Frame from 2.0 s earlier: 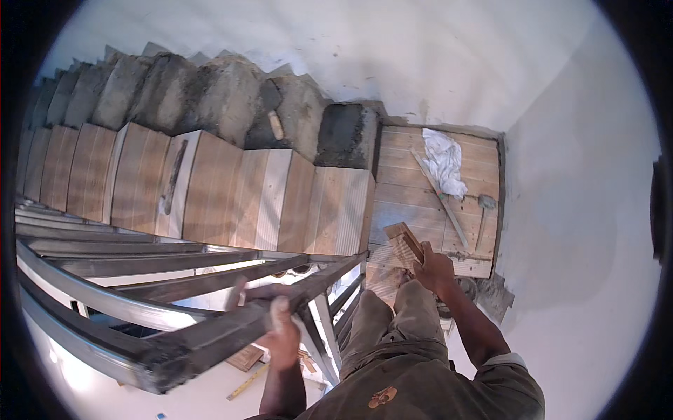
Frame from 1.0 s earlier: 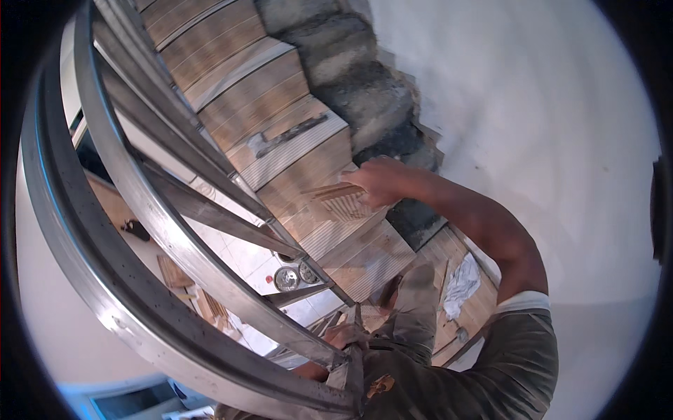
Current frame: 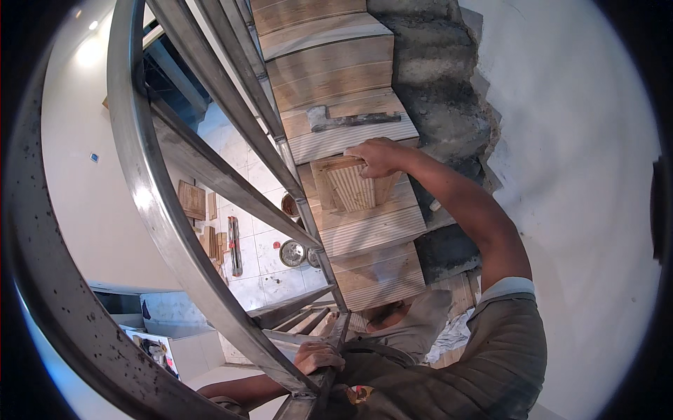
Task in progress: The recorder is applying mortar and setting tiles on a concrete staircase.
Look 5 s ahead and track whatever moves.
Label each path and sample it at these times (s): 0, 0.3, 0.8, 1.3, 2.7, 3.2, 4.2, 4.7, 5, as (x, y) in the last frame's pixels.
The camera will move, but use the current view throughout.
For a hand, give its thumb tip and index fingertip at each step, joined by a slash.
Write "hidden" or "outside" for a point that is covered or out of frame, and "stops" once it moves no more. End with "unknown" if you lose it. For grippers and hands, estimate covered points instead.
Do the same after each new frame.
stack of wood-look tile pieces: (346, 184) (344, 182) (343, 176) (348, 173) (349, 167) (353, 160) (359, 181) (361, 168) (354, 170)
large wood-look tile with terracotta back: hidden hidden hidden hidden (382, 157) (378, 155) (367, 138) (494, 167) (496, 264)
left hand: (337, 383)/(342, 366) (340, 384)/(340, 365) (337, 379)/(336, 358) (330, 376)/(329, 356) (429, 314)/(403, 292) (366, 163)/(343, 136) (364, 185)/(351, 159) (352, 166)/(339, 140) (342, 165)/(328, 139)
right hand: (364, 176)/(351, 158) (359, 170)/(349, 154) (357, 157)/(343, 146) (357, 150)/(340, 126) (370, 126)/(366, 129) (367, 131)/(364, 132) (385, 131)/(384, 122) (531, 177)/(540, 183) (522, 274)/(529, 274)

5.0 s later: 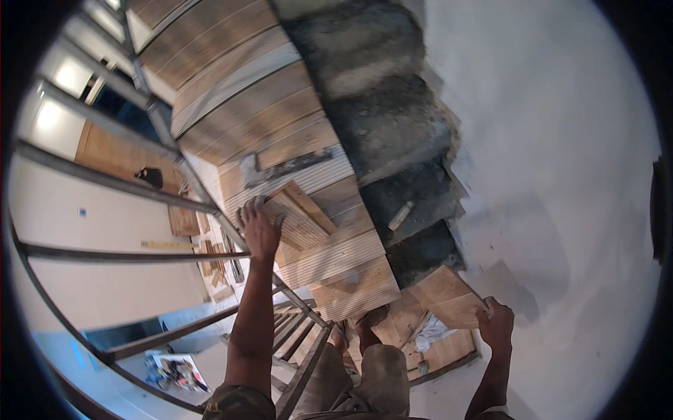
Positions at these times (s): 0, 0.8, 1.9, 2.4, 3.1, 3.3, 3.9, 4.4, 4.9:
large wood-look tile with terracotta back: (450, 298) (426, 338) (402, 355) (394, 314) (377, 284) (374, 280) (369, 275) (372, 278) (374, 280)
spirit level with orange grips: hidden (410, 327) (410, 327) (410, 327) (410, 327) (410, 327) (410, 327) (418, 321) (399, 305)
left hand: (282, 217)/(261, 196) (353, 282)/(344, 253) (387, 350)/(394, 352) (387, 302)/(394, 295) (360, 276)/(355, 267) (357, 272)/(351, 261) (363, 272)/(353, 258) (364, 274)/(354, 258) (364, 277)/(356, 264)
right hand: (477, 310)/(486, 309) (432, 359)/(437, 358) (425, 389)/(422, 378) (405, 332)/(403, 330) (385, 306)/(391, 308) (383, 303)/(385, 304) (391, 319)/(395, 320) (403, 340)/(410, 341) (398, 309)/(399, 312)

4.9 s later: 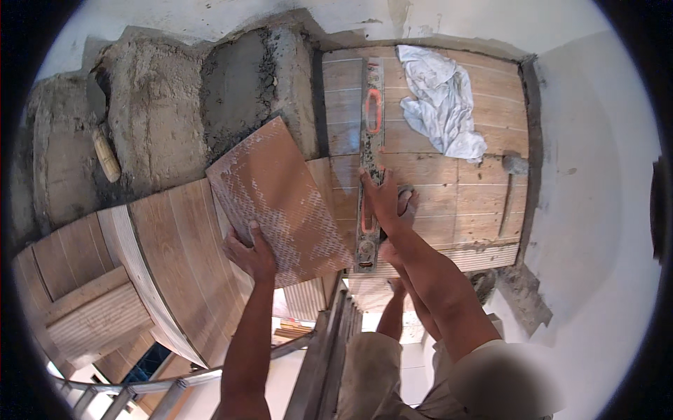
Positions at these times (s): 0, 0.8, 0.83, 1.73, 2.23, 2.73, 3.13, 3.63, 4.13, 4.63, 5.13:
large wood-look tile with terracotta back: (279, 204) (277, 206) (278, 205) (280, 205) (279, 204) (276, 218) (280, 216) (277, 221) (289, 218) (280, 219) (277, 217)
spirit level with orange grips: (370, 163) (333, 133) (334, 134) (341, 136) (362, 137) (359, 121) stops
left hand: (255, 225)/(232, 229) (256, 231)/(232, 233) (256, 231)/(232, 234) (256, 231)/(233, 234) (255, 233)/(232, 236) (257, 240)/(235, 244) stops
right hand: (365, 171)/(378, 169) (344, 154)/(350, 156) (346, 154)/(350, 157) (348, 155)/(351, 157) (361, 145)/(376, 139) (321, 74)/(326, 66) (318, 78)/(326, 75) (326, 80)/(329, 77) (326, 85)/(328, 77) (321, 77)/(324, 69) (359, 117)/(379, 103)

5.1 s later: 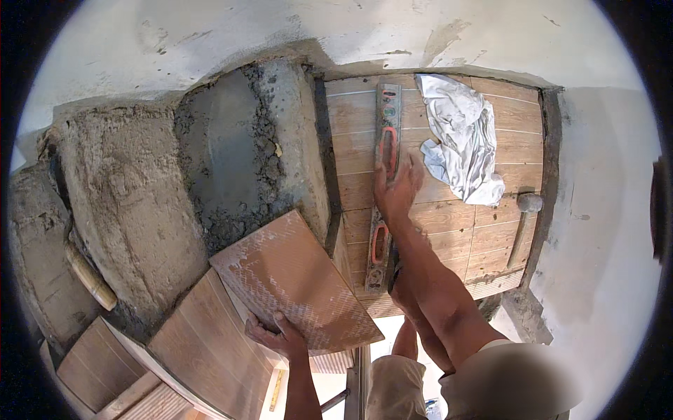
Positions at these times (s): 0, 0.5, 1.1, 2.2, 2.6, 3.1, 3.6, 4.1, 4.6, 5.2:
large wood-look tile with terracotta back: (294, 286) (296, 281) (293, 282) (293, 280) (298, 282) (298, 280) (296, 279) (293, 278) (285, 270) (270, 272)
spirit level with orange grips: (384, 189) (361, 189) (348, 186) (350, 185) (352, 181) (354, 184) (351, 182) (347, 188) (343, 192) (343, 192)
left hand: (277, 315)/(253, 314) (277, 313)/(251, 313) (279, 315)/(253, 314) (279, 313)/(253, 313) (283, 310)/(254, 312) (284, 310)/(254, 311) (281, 310)/(253, 312) (277, 309)/(251, 312) (262, 299)/(238, 301) (259, 292)/(241, 296)
right hand: (377, 167)/(400, 149) (347, 189)/(375, 165) (337, 177)/(366, 155) (358, 227)/(373, 225) (361, 226)/(380, 212) (361, 225)/(381, 209) (358, 225)/(376, 213) (359, 224)/(373, 206) (471, 290)/(477, 285) (455, 332)/(459, 332)

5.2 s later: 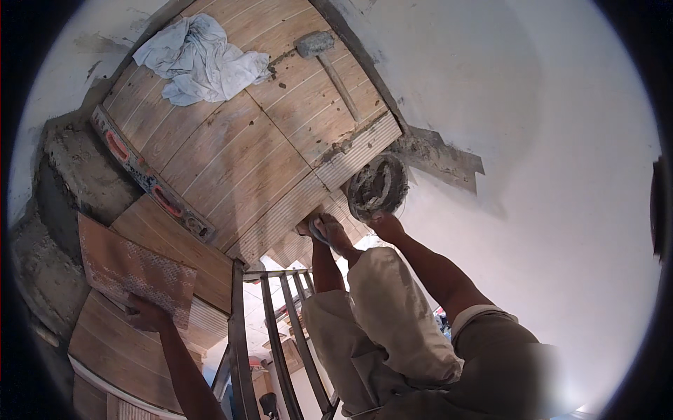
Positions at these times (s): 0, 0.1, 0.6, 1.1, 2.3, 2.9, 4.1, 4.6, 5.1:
black mortar bucket: (377, 188) (372, 190) (379, 191) (395, 218) (253, 90) (275, 96) (275, 96) (269, 84) (273, 91)
trowel with wooden handle: hidden hidden hidden hidden hidden hidden (415, 120) (387, 119) (342, 56)
left hand: (129, 290)/(134, 304) (126, 295)/(133, 306) (129, 296)/(133, 305) (133, 289)/(135, 303) (137, 293)/(139, 306) (131, 284)/(133, 301) (111, 225)/(99, 244) (223, 107)/(192, 121) (201, 86)/(203, 97)
right hand: (369, 224)/(377, 221) (355, 231)/(365, 217) (401, 231)/(406, 225) (435, 273)/(439, 258) (307, 137)/(315, 116) unknown

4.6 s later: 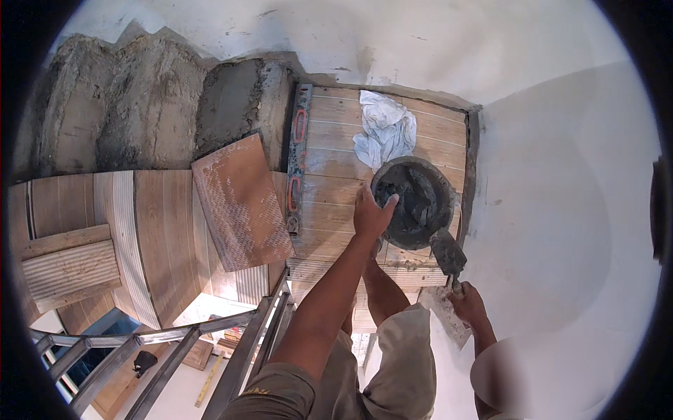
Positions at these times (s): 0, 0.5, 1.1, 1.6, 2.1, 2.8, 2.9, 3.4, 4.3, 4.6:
large wood-look tile with terracotta back: (241, 203) (241, 203) (241, 203) (241, 203) (241, 203) (241, 203) (241, 203) (246, 203) (239, 208) (260, 201)
black mortar bucket: (412, 203) (411, 207) (409, 202) (405, 199) (408, 197) (405, 194) (400, 190) (409, 180) stops
trowel with wooden handle: (453, 272) (457, 224) (442, 206) (430, 226) (407, 223) (417, 228) (406, 227) (412, 233) (337, 153) (304, 104)
left hand: (392, 197)/(364, 181) (390, 173)/(382, 176) (378, 168)/(374, 175) (373, 169)/(369, 180) (371, 168)/(370, 179) (372, 176)/(366, 179) (368, 183)/(360, 178) (227, 161)/(208, 153) (217, 179)/(188, 176) (237, 173)/(206, 170)
right hand: (447, 295)/(457, 289) (464, 247)/(468, 239) (449, 228)/(451, 221) (436, 252)/(440, 246) (413, 246)/(416, 242) (417, 247)/(425, 237) (407, 247)/(414, 239) (407, 253)/(414, 248) (328, 177)/(332, 175) (277, 123)/(280, 126)

